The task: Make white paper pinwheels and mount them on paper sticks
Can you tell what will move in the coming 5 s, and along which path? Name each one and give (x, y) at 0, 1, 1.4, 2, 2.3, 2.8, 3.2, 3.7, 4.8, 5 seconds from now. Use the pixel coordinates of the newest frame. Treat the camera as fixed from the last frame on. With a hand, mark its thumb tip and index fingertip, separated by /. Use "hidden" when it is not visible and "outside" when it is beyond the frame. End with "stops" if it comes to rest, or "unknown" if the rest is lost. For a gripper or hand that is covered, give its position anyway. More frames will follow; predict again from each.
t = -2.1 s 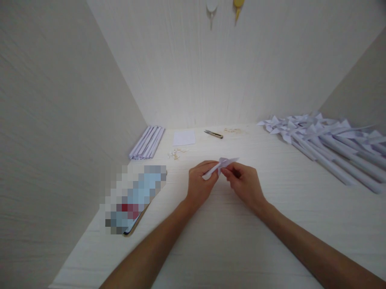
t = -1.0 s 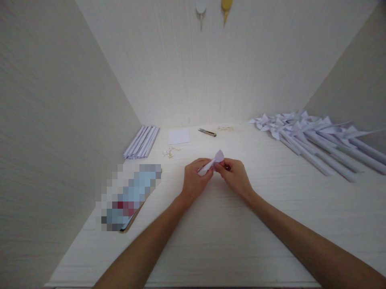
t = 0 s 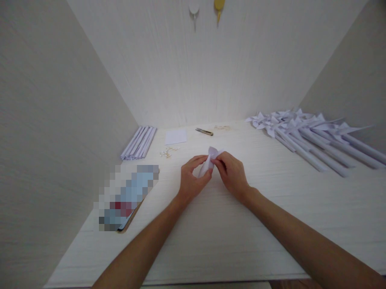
right hand: (214, 159)/(215, 166) (213, 160)/(215, 171) stops

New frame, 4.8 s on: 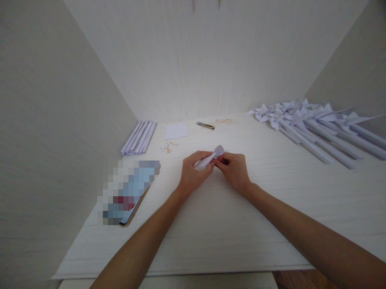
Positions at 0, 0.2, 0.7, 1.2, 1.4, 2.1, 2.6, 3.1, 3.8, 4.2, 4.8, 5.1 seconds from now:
left hand: (214, 163)/(215, 155) (214, 163)/(215, 155) (214, 163)/(216, 155) (211, 161)/(213, 153) (209, 159)/(211, 151) (209, 161)/(213, 151) (209, 162)/(214, 151) (209, 164)/(214, 152) (209, 161)/(213, 151) stops
right hand: (213, 158)/(218, 168) (213, 159)/(218, 168) (213, 159)/(218, 168) (211, 159)/(213, 166) (209, 159)/(209, 163) (212, 158)/(213, 164) (213, 158)/(213, 166) (214, 158)/(213, 163) (211, 158)/(211, 160) (211, 158)/(211, 161) (210, 159)/(210, 159) (211, 159)/(210, 158)

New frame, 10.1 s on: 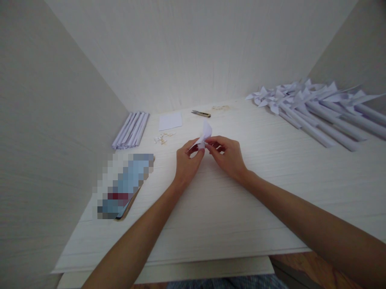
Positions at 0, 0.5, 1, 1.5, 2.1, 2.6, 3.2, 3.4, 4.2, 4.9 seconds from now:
left hand: (205, 150)/(206, 137) (206, 150)/(206, 138) (206, 150)/(206, 139) (206, 151)/(208, 141) (206, 152)/(208, 143) (206, 147)/(204, 140) (200, 143)/(197, 138) (200, 143)/(197, 138) (202, 144)/(199, 147) (202, 145)/(200, 147)
right hand: (207, 146)/(203, 144) (207, 144)/(205, 145) (207, 144)/(211, 137) (206, 145)/(213, 138) (207, 146)/(213, 140) (207, 143)/(212, 136) (212, 140)/(214, 136) (212, 140)/(214, 136) (204, 152)/(198, 138) (204, 152)/(199, 140)

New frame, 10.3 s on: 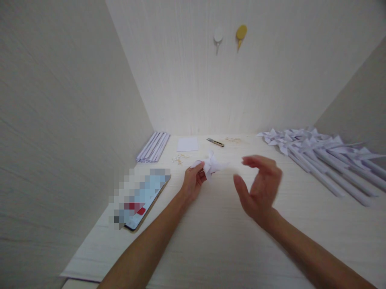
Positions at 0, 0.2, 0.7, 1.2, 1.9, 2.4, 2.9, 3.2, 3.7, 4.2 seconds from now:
white paper pinwheel: (210, 165) (211, 165) (217, 168) (218, 169) (221, 169) (232, 163) (237, 161) (236, 161) (235, 161) (235, 166)
left hand: (205, 163)/(206, 165) (204, 162)/(206, 164) (214, 167)/(214, 169) (216, 170)/(217, 171) (220, 174)/(219, 173) (212, 166)/(213, 165) (203, 170)/(204, 170) (172, 162)/(175, 163) (170, 161)/(172, 163) (165, 154)/(165, 149)
right hand: (238, 178)/(248, 161) (220, 172)/(228, 155) (215, 177)/(221, 160) (221, 172)/(219, 167) (219, 175)/(216, 170) (229, 164)/(230, 162) (235, 162)/(237, 161) (234, 161)/(236, 161) (233, 161)/(237, 160) (233, 164)/(232, 161)

